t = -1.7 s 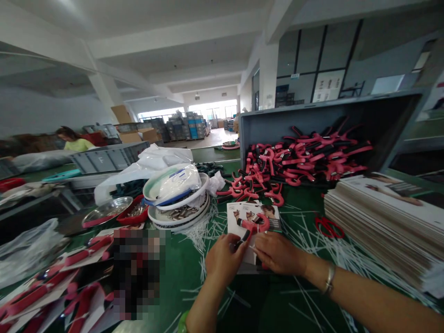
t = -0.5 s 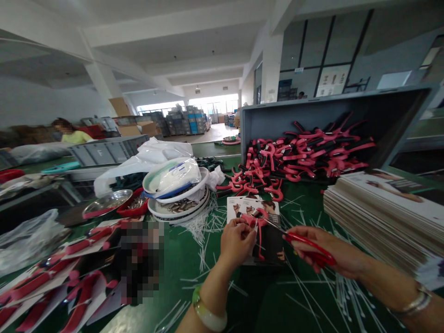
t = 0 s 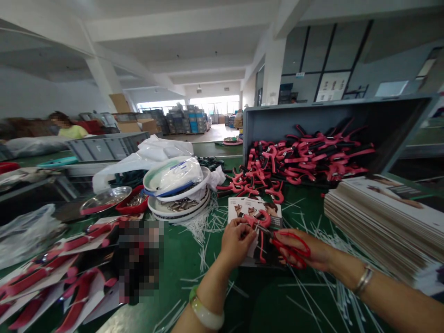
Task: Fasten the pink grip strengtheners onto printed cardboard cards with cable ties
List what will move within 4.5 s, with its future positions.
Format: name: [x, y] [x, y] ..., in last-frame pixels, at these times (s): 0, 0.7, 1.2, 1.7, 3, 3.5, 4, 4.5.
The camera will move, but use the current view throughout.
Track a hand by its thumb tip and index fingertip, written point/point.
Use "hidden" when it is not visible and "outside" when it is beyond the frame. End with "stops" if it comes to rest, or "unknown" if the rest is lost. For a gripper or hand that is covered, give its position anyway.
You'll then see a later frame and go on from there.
pink and black grip strengthener: [258, 223] [254, 224] [254, 223] [255, 223] [256, 223] [178, 229] [82, 236] [82, 236]
printed cardboard card: [258, 237] [259, 238] [259, 242] [259, 242] [259, 242] [179, 244] [85, 246] [85, 246]
red scissors: [286, 244] [299, 244] [277, 236] [271, 228] [284, 233] [323, 223] [326, 224] [331, 227]
left hand: [254, 231]/[254, 236] [231, 219]/[227, 215] [245, 236]/[242, 234] stops
right hand: [273, 232]/[278, 242] [282, 247]/[284, 245] [272, 253]/[271, 243] [267, 243]/[265, 234] [281, 245]/[278, 238] [323, 227]/[317, 226] [305, 227]/[309, 231] [301, 194]/[302, 202]

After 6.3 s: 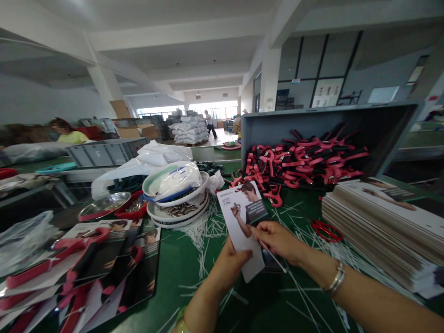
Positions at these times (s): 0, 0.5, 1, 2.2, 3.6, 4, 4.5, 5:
printed cardboard card: [246, 225] [255, 231] [247, 229] [214, 238] [243, 226] [248, 237] stops
white cable tie: [269, 250] [263, 250] hidden [229, 218] hidden [245, 222] [240, 228] [240, 227]
left hand: [256, 251]/[248, 230] [247, 242]/[242, 223] [235, 239]/[235, 221] [222, 232]/[223, 221] [236, 236]/[234, 222] [245, 240]/[239, 228] [241, 238]/[231, 223] [237, 240]/[229, 225]
right hand: [247, 227]/[257, 237] [262, 220]/[265, 227] [249, 206]/[245, 210] [238, 223]/[237, 228] unknown

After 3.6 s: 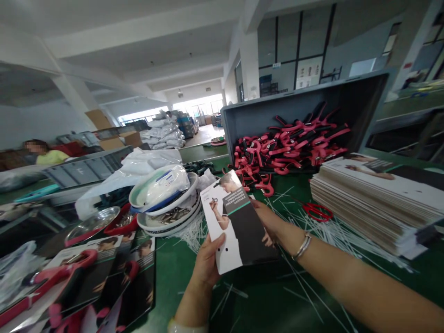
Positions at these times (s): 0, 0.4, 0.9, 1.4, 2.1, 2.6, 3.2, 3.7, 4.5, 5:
printed cardboard card: [236, 222] [242, 231] [240, 231] [239, 229] [241, 230] [243, 228] [235, 224] [235, 225] [237, 224] [240, 225]
white cable tie: hidden [235, 218] [232, 225] [232, 223] [233, 224] [240, 227] [242, 225] [242, 223] hidden hidden
white cable tie: hidden hidden hidden hidden [306, 227] [299, 232] [253, 248] [248, 245] [247, 239] [246, 237]
left hand: [227, 235]/[225, 220] [236, 237]/[231, 225] [234, 235]/[224, 220] [229, 237]/[222, 223] [232, 242]/[228, 226] [233, 239]/[223, 221] [232, 237]/[220, 216] [228, 236]/[221, 217] [231, 233]/[228, 219] [240, 232]/[236, 228]

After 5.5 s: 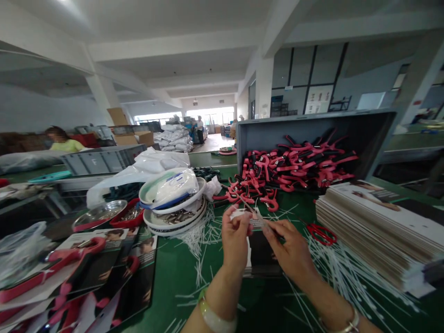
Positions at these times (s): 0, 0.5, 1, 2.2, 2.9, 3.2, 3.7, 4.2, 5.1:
printed cardboard card: [254, 222] [253, 224] [248, 224] [249, 237] [253, 240] [253, 241] stops
pink and black grip strengthener: hidden hidden [264, 202] [270, 202] [277, 184] [257, 212] [250, 237] [254, 232] [253, 233]
white cable tie: [255, 215] hidden hidden [247, 246] [247, 246] [247, 246] hidden hidden hidden
left hand: [247, 214]/[237, 208] [268, 225]/[266, 232] [261, 227]/[258, 235] [230, 248]/[228, 231] [239, 252]/[237, 239] [243, 259]/[236, 249] [226, 247]/[223, 232] [255, 220]/[256, 219] [252, 228]/[258, 228]
right hand: [266, 228]/[262, 222] [272, 226]/[268, 230] [267, 235]/[262, 235] [276, 204]/[270, 202] [279, 188]/[281, 182] [261, 209]/[259, 207] [257, 239]/[250, 229] [257, 240]/[254, 242] [254, 230]/[255, 237]

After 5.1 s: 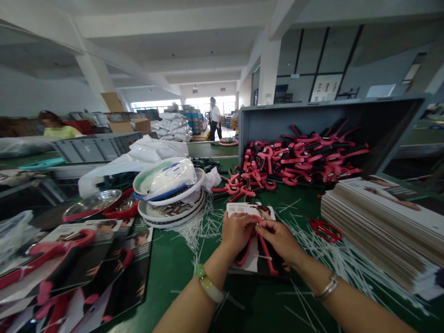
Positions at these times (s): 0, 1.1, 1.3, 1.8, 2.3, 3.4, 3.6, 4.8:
printed cardboard card: [255, 240] [249, 238] [251, 240] [247, 237] [249, 239] [245, 238] stops
pink and black grip strengthener: [255, 228] [249, 226] [252, 228] [246, 230] [249, 234] [243, 234] stops
left hand: [254, 223]/[260, 223] [249, 222]/[252, 223] [251, 226]/[258, 228] [247, 236]/[248, 228] [247, 234]/[249, 228] [230, 251]/[233, 241] [231, 251]/[239, 241] [245, 249]/[248, 248]
right hand: [256, 226]/[256, 233] [249, 225]/[246, 226] [248, 229]/[246, 229] [253, 237]/[248, 241] [259, 246]/[257, 252] [250, 247]/[247, 240] [250, 247]/[250, 243] [250, 250]/[244, 244]

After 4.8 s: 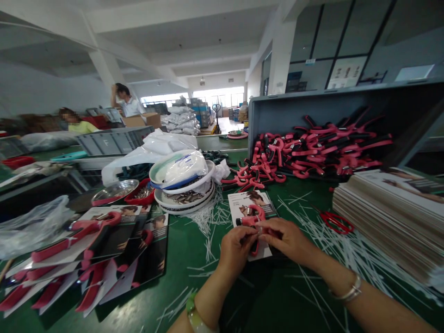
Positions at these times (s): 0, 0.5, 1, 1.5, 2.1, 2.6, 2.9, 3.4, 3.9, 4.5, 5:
red scissors: [336, 222] [336, 222] [336, 222] [336, 222] [336, 222] [326, 220] [326, 227] [284, 221] [280, 218] [283, 223] [283, 227]
left hand: [255, 235]/[258, 234] [257, 239]/[259, 236] [253, 236]/[252, 228] [255, 235]/[248, 228] [251, 233]/[246, 231] [254, 235]/[253, 226] [263, 227]/[263, 228] [259, 223]/[259, 226] [262, 224]/[261, 228] [244, 216]/[244, 216] [251, 231]/[247, 230]
right hand: [260, 235]/[254, 230] [273, 225]/[272, 231] [261, 224]/[260, 231] [258, 231]/[259, 238] [271, 223]/[271, 230] [329, 225]/[330, 223] [319, 229]/[312, 221] [291, 224]/[279, 216] [285, 220]/[272, 215] [285, 226]/[279, 221] [278, 244]/[273, 233]

